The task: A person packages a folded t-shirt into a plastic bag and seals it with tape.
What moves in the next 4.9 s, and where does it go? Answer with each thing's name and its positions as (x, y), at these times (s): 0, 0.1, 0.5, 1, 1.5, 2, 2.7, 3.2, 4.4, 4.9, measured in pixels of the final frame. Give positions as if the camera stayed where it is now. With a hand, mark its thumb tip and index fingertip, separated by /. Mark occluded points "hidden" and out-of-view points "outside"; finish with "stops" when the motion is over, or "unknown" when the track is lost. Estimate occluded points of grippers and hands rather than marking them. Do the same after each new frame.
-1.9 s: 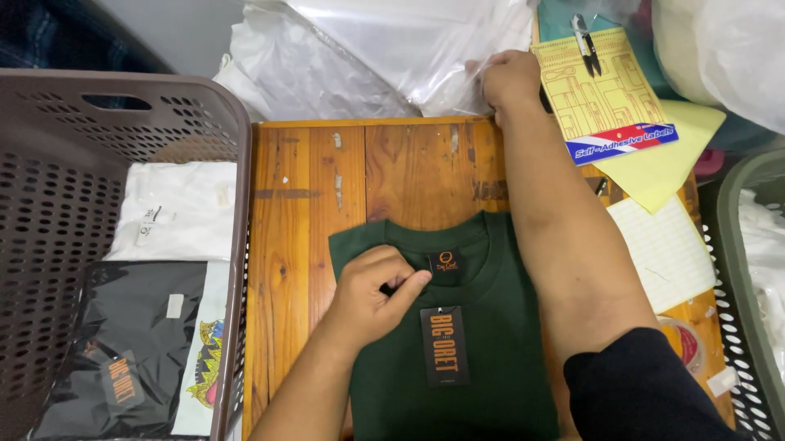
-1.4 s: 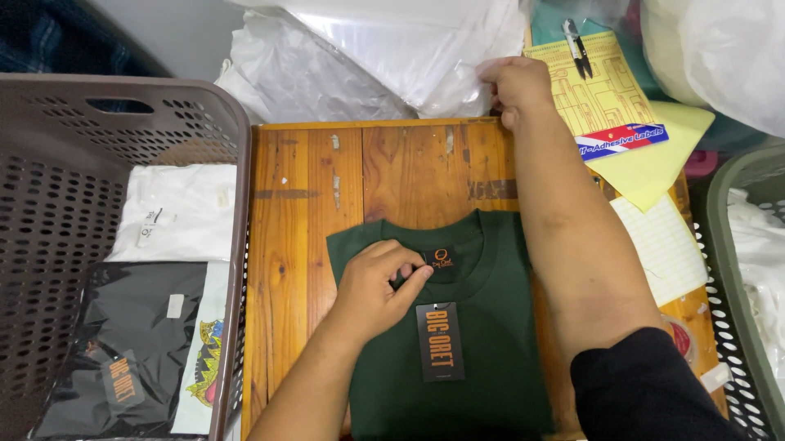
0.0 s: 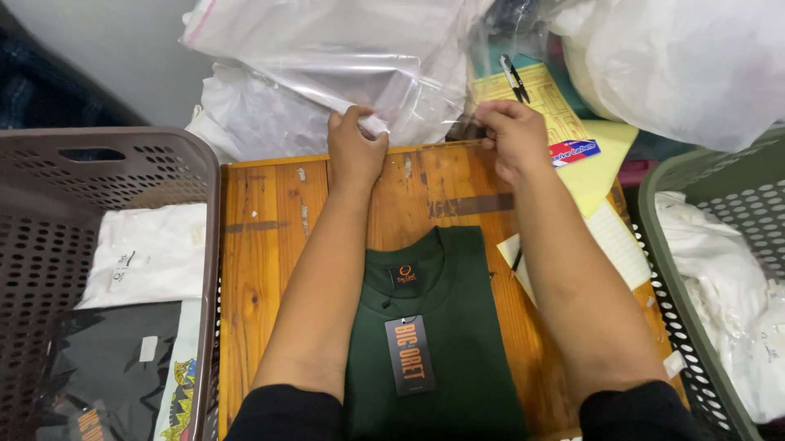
clear plastic bag: (448, 67) (467, 73) (554, 118) (639, 203) (532, 297) (466, 240) (386, 233) (368, 213) (359, 186) (368, 186)
left hand: (382, 139)/(370, 116) (381, 138)/(369, 115) (385, 143)/(370, 125) (546, 264)/(528, 236) (444, 322)/(535, 306) (436, 274)/(417, 243) (314, 258)/(325, 246) (267, 221)/(278, 210) (285, 241)/(280, 204) (306, 268)/(280, 231)
right hand: (475, 111)/(481, 106) (501, 120)/(508, 115) (650, 193)/(664, 174) (709, 331)/(772, 287) (618, 435)/(653, 358) (487, 365)/(496, 314) (400, 306)/(420, 264) (433, 274)/(419, 234) (442, 212)/(463, 185) (445, 289)/(487, 259)

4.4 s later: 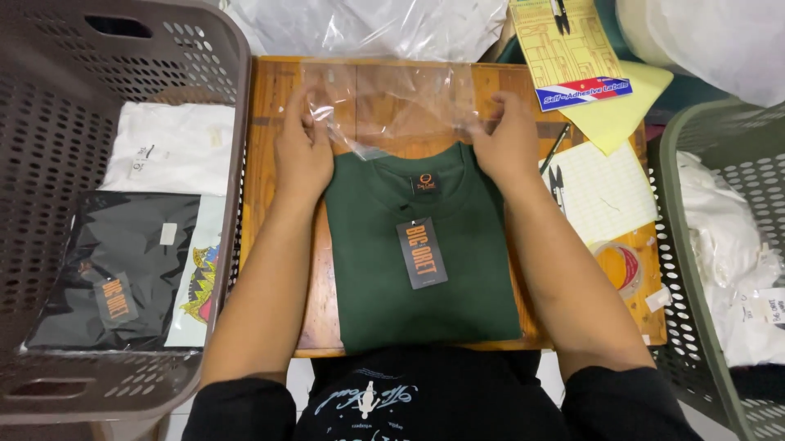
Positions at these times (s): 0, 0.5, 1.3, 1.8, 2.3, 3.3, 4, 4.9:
folded dark green t-shirt: (422, 249) (422, 246) (419, 248) (417, 246) (417, 246) (420, 245) (426, 229) (444, 248)
clear plastic bag: (392, 80) (402, 80) (389, 99) (378, 100) (389, 104) (397, 101) (364, 112) (371, 121)
left hand: (315, 126)/(313, 85) (333, 155)/(309, 118) (307, 151)/(303, 101) (291, 146)/(277, 88) (321, 145)/(301, 111) (355, 189)/(319, 113) (356, 196)/(312, 159) (372, 223)/(311, 158)
right hand: (468, 121)/(493, 97) (463, 191)/(505, 172) (493, 181)/(487, 178) (506, 173)/(553, 116) (461, 185)/(507, 145) (467, 224)/(503, 205) (465, 181)/(465, 131) (377, 320)/(414, 227)

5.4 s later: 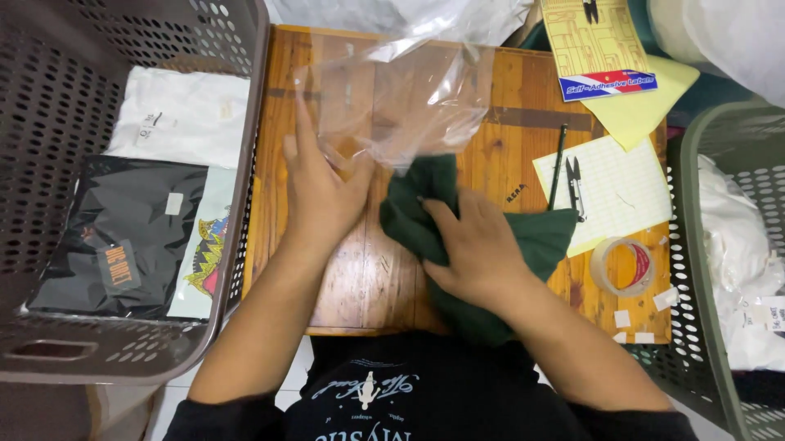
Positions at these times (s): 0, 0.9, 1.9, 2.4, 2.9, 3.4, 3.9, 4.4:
folded dark green t-shirt: (472, 245) (507, 253) (473, 236) (470, 238) (482, 225) (480, 231) (468, 227) (454, 218)
clear plastic bag: (399, 83) (440, 90) (442, 84) (429, 92) (438, 99) (442, 96) (481, 91) (466, 98)
left hand: (365, 157)/(294, 92) (430, 180)/(376, 117) (398, 161)/(398, 122) (361, 157)/(371, 105) (406, 195)/(403, 140) (405, 199)/(410, 162) (421, 180)/(427, 130) (413, 187)/(423, 146)
right hand: (425, 262)/(426, 208) (473, 252)/(483, 192) (438, 227)/(443, 170) (428, 239)/(436, 167) (458, 213)/(475, 155) (441, 209)/(466, 158) (422, 191)/(446, 153) (441, 174)/(482, 139)

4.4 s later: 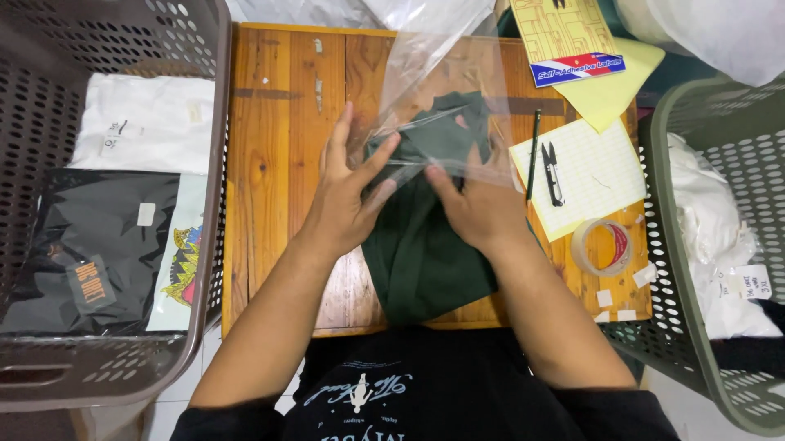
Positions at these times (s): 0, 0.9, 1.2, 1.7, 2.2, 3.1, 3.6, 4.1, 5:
folded dark green t-shirt: (435, 211) (442, 205) (447, 218) (450, 212) (455, 212) (454, 214) (450, 212) stops
clear plastic bag: (439, 88) (441, 94) (460, 102) (462, 108) (469, 106) (452, 108) (435, 111) (435, 110) (444, 119)
left hand: (392, 180)/(400, 138) (375, 178)/(327, 124) (386, 175)/(383, 137) (382, 175)/(377, 141) (371, 158)/(377, 142) (372, 88)/(385, 64) (373, 135)/(361, 133) (379, 133)/(361, 124) (367, 176)/(359, 160)
right hand: (419, 167)/(459, 129) (378, 195)/(379, 147) (396, 184)/(417, 140) (439, 273)/(427, 221) (462, 247)/(447, 223) (383, 200)/(401, 144) (374, 214)/(365, 156) (374, 222)/(366, 154) (503, 161)/(528, 159)

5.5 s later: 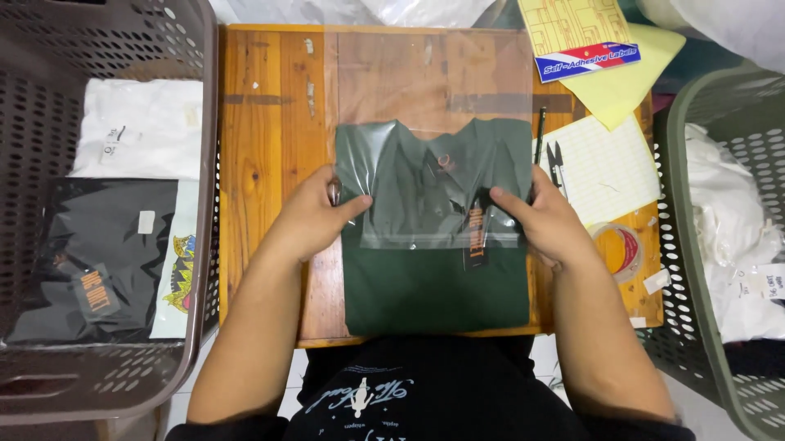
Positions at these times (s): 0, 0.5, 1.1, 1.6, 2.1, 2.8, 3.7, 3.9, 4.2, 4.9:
folded dark green t-shirt: (435, 227) (439, 243) (434, 250) (428, 257) (425, 236) (415, 159) (411, 162) (411, 160) (408, 162) (402, 117)
clear plastic bag: (432, 135) (435, 166) (427, 166) (424, 205) (423, 203) (413, 138) (409, 144) (408, 143) (408, 142) (402, 127)
left hand: (367, 201)/(352, 183) (359, 248)/(350, 233) (347, 236)/(341, 220) (351, 282)/(350, 248) (347, 280)/(333, 244) (380, 257)/(321, 187) (431, 302)/(422, 263) (429, 298)/(412, 265) (419, 300)/(406, 278) (437, 301)/(409, 248)
right hand: (490, 187)/(502, 172) (500, 246)/(509, 215) (502, 238)/(490, 233) (499, 294)/(492, 257) (493, 304)/(486, 261) (409, 278)/(402, 247) (420, 252)/(390, 197) (414, 260)/(386, 202) (392, 275)/(383, 223) (362, 232)/(361, 177)

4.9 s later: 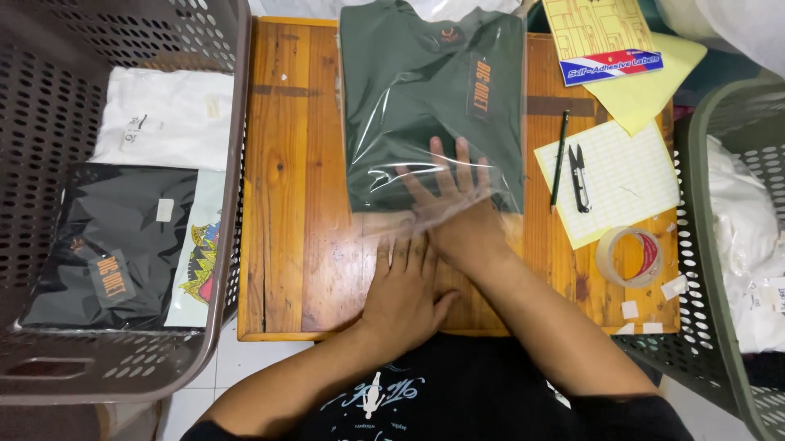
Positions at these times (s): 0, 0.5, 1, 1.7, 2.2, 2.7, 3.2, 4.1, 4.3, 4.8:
folded dark green t-shirt: (433, 110) (434, 103) (435, 95) (437, 98) (436, 99) (433, 124) (433, 129) (440, 141) (442, 144) (446, 193)
clear plastic bag: (433, 120) (434, 119) (437, 114) (438, 117) (436, 119) (433, 149) (433, 150) (442, 162) (442, 160) (448, 179)
left hand: (461, 294)/(433, 242) (458, 297)/(428, 237) (431, 262)/(420, 269) (356, 209)/(342, 206) (342, 217)/(345, 216) (332, 226)/(334, 223) (337, 202)/(329, 179) (352, 209)/(356, 205) (358, 205)/(354, 208) (321, 172)/(325, 168)
right hand: (391, 222)/(390, 168) (410, 224)/(400, 177) (430, 226)/(422, 177) (521, 228)/(529, 224) (531, 230)/(533, 227) (556, 212)/(555, 192) (533, 200)/(532, 177) (541, 224)/(530, 204) (554, 221)/(531, 212) (595, 177)/(557, 179)

